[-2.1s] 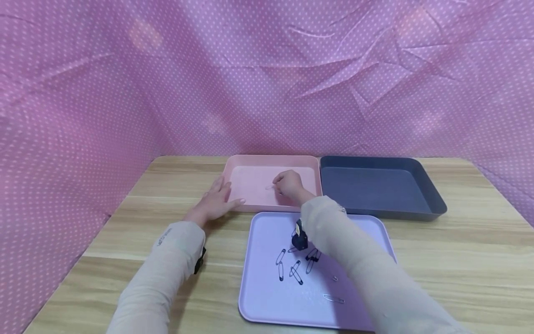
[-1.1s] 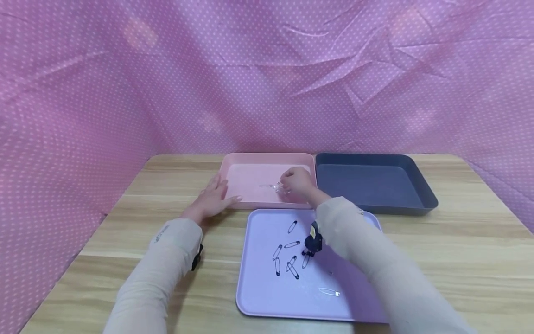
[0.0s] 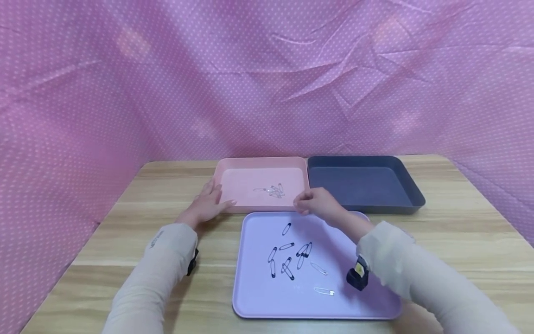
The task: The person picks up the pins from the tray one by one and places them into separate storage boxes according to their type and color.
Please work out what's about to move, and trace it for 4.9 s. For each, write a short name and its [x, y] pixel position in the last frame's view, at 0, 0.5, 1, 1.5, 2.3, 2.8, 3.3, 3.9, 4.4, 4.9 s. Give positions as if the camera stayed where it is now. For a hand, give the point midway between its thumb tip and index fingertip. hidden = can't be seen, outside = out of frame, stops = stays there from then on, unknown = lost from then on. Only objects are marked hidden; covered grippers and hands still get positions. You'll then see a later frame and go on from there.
silver safety pin: [319, 269] [319, 269] [319, 269] [319, 269] [319, 266] [319, 258] [307, 230] [291, 200] [284, 189] [275, 188]
right hand: [291, 204] [306, 224] [316, 248] [318, 262] [323, 267] [320, 257] [307, 229] [292, 201] [280, 186] [274, 182]

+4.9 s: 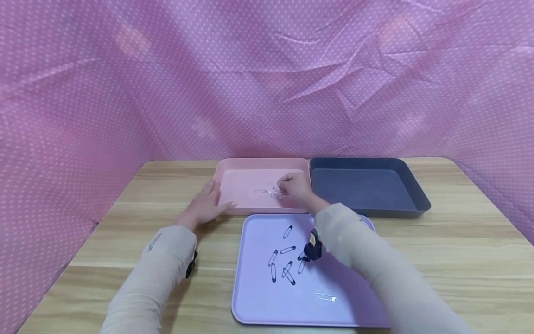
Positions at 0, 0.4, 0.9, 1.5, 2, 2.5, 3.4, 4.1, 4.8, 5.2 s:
right hand: [275, 184] [271, 185] [269, 187] [271, 184] [277, 184] [287, 194] [307, 231] [318, 268] [328, 294] [331, 296]

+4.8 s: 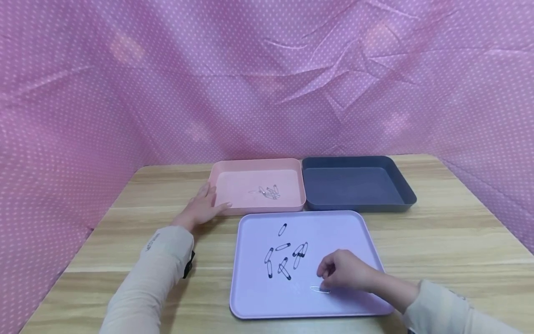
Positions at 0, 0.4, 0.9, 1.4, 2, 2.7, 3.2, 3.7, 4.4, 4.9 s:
silver safety pin: [320, 289] [319, 287] [319, 284] [321, 283] [321, 285] [303, 239] [288, 217] [281, 195] [273, 187] [270, 188]
right hand: [316, 283] [319, 285] [319, 284] [322, 283] [323, 285] [304, 241] [286, 213] [282, 195] [272, 183] [269, 183]

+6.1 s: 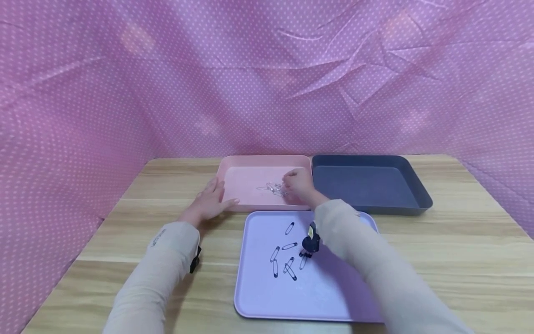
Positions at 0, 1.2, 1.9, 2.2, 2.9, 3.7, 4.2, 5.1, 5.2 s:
left hand: [227, 189] [225, 189] [238, 190] [251, 201] [277, 220] [285, 229] stops
right hand: [281, 178] [322, 179] [354, 184] [368, 185] [392, 191] [400, 189] [400, 188] unknown

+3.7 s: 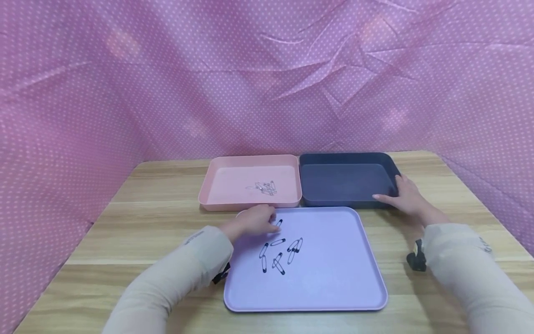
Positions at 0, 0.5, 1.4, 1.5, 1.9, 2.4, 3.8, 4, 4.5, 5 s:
black safety pin: [278, 225] [277, 224] [280, 227] [280, 227] [278, 227] [285, 205] [330, 185] [335, 187] [335, 189] [332, 192]
left hand: [273, 226] [273, 225] [274, 227] [274, 226] [272, 225] [279, 205] [324, 183] [328, 185] [328, 187] [324, 187]

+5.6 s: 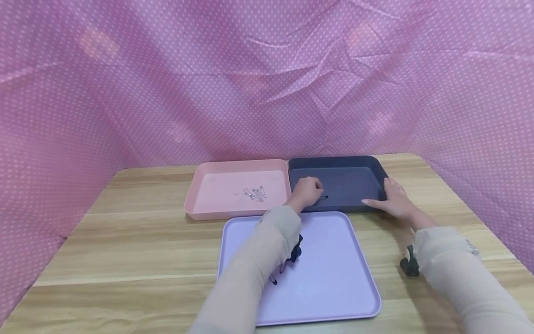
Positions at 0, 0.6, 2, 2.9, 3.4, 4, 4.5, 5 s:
black safety pin: [268, 249] [268, 249] [268, 249] [268, 249] [272, 248] [274, 248] [275, 242] [281, 222]
left hand: [318, 189] [311, 194] [285, 224] [267, 242] [269, 248] [271, 247] [272, 242] [278, 223]

